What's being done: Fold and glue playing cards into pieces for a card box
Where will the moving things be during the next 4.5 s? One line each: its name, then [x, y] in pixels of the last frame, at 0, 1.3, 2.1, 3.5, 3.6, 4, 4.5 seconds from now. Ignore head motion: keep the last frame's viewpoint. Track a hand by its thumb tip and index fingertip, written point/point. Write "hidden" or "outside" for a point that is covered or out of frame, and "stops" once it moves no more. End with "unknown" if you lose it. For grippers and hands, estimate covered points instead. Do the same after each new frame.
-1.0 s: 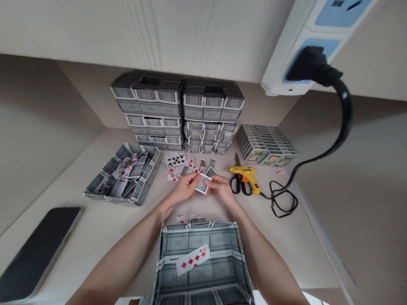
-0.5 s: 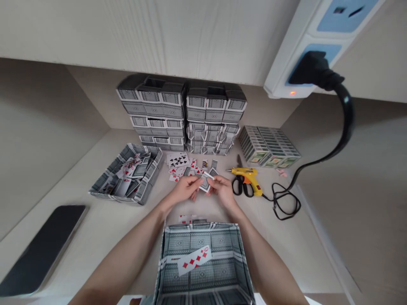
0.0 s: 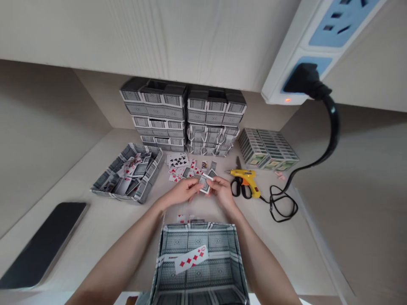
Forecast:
grey-backed playing card: [205, 184] [201, 200] stops
grey-backed playing card: hidden hidden [198, 174] [204, 177] [204, 178] [204, 180] [204, 183]
left hand: [204, 188]/[197, 192] [187, 170]/[180, 158] [200, 173]/[194, 179] [203, 182]/[204, 171] [203, 181]/[203, 171] [203, 180]/[200, 182] [204, 180]/[201, 186]
right hand: [208, 181]/[209, 184] [203, 190]/[201, 188] [200, 190]/[206, 169] [206, 184]/[207, 177] [206, 184]/[207, 178] [207, 184]/[209, 179] [208, 183]/[206, 182]

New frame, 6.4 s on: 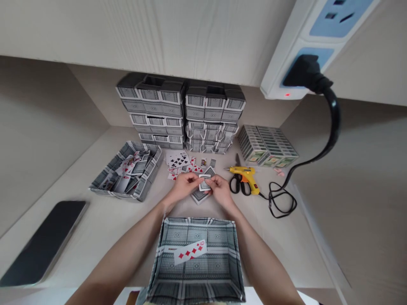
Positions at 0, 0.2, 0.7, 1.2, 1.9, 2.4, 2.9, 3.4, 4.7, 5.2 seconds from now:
grey-backed playing card: [205, 182] [205, 181] [201, 184] [200, 187] [199, 187] [195, 190] stops
grey-backed playing card: hidden hidden hidden hidden hidden [193, 165] [203, 179] stops
left hand: [203, 180]/[199, 186] [204, 180]/[199, 185] [205, 181]/[203, 176] [204, 179]/[201, 184] [182, 167]/[179, 155] [188, 170]/[190, 170] [205, 193]/[207, 181] [204, 184]/[203, 185] [203, 177]/[201, 174] [203, 177]/[202, 177]
right hand: [206, 180]/[209, 184] [208, 179]/[211, 184] [204, 183]/[207, 185] [202, 185]/[206, 188] [202, 184]/[202, 183] [205, 183]/[205, 173] [200, 188]/[205, 170] [203, 185]/[205, 170] [205, 181]/[206, 182] [206, 179]/[207, 182]

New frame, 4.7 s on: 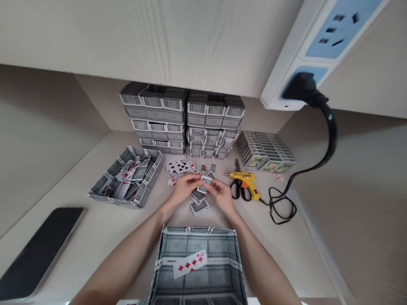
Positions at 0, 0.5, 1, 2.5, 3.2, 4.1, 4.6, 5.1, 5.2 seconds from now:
grey-backed playing card: [205, 183] [205, 185] [205, 186] [205, 188] [204, 185] [201, 187] [199, 211] stops
grey-backed playing card: hidden hidden hidden hidden hidden hidden [193, 171] [203, 186] [206, 184]
left hand: [204, 182]/[202, 179] [204, 183]/[203, 183] [205, 184]/[203, 184] [204, 184]/[202, 186] [202, 181]/[200, 185] [186, 174]/[181, 160] [187, 176]/[188, 174] [206, 199]/[206, 188] [207, 201]/[208, 188]
right hand: [206, 186]/[207, 188] [207, 185]/[208, 187] [207, 185]/[208, 188] [208, 181]/[206, 194] [206, 184]/[210, 197] [203, 189]/[203, 184] [203, 190]/[206, 174] [200, 196]/[204, 177] [201, 193]/[206, 176]

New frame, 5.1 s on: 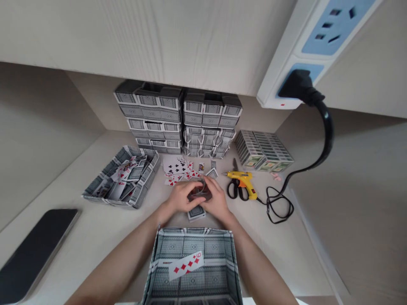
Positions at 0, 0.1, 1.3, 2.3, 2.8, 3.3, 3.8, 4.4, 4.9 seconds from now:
left hand: [203, 200]/[203, 188] [204, 201]/[205, 188] [201, 183]/[200, 181] [203, 183]/[200, 184] [202, 182]/[199, 184] [202, 183]/[199, 184] [201, 183]/[199, 184] stops
right hand: [197, 197]/[201, 176] [198, 193]/[203, 176] [205, 183]/[203, 181] [206, 183]/[203, 184] [206, 184]/[203, 185] [205, 184]/[202, 184] [207, 182]/[207, 184] [204, 183]/[207, 189] [203, 185]/[206, 191]

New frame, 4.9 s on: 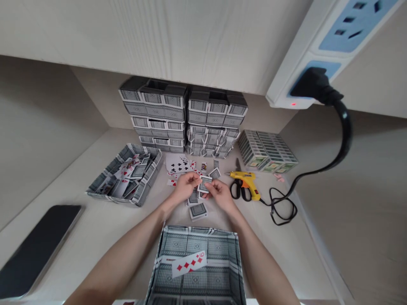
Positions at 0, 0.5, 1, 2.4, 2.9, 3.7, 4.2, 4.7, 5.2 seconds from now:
grey-backed playing card: [205, 184] [205, 183] [203, 184] [192, 210] stops
left hand: [202, 180]/[200, 183] [201, 180]/[199, 183] [192, 176]/[196, 172] [205, 194]/[202, 190] [205, 189]/[205, 172] [204, 182]/[204, 175] [204, 180]/[202, 180] [205, 180]/[201, 186] [205, 181]/[201, 188]
right hand: [206, 184]/[209, 190] [205, 185]/[209, 189] [207, 183]/[205, 184] [199, 196]/[204, 175] [202, 191]/[207, 177] [204, 187]/[205, 181] [207, 184]/[206, 182] [208, 183]/[206, 185] [208, 184]/[207, 187]

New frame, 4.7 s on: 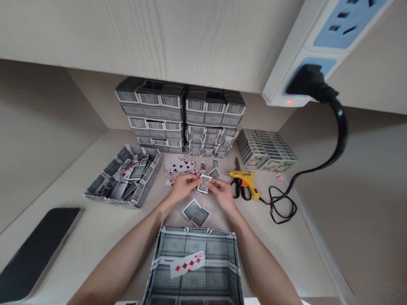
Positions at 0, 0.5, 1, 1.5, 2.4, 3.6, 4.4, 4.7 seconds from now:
left hand: [204, 180]/[200, 186] [204, 180]/[200, 188] [203, 181]/[199, 189] [204, 183]/[199, 191] [203, 181]/[199, 189] [205, 187]/[202, 185] [201, 181]/[203, 175] [203, 185]/[203, 175]
right hand: [207, 183]/[205, 185] [207, 183]/[206, 187] [206, 184]/[208, 187] [211, 180]/[213, 190] [208, 182]/[207, 194] [201, 190]/[202, 196] [211, 178]/[213, 189] [212, 178]/[207, 180]

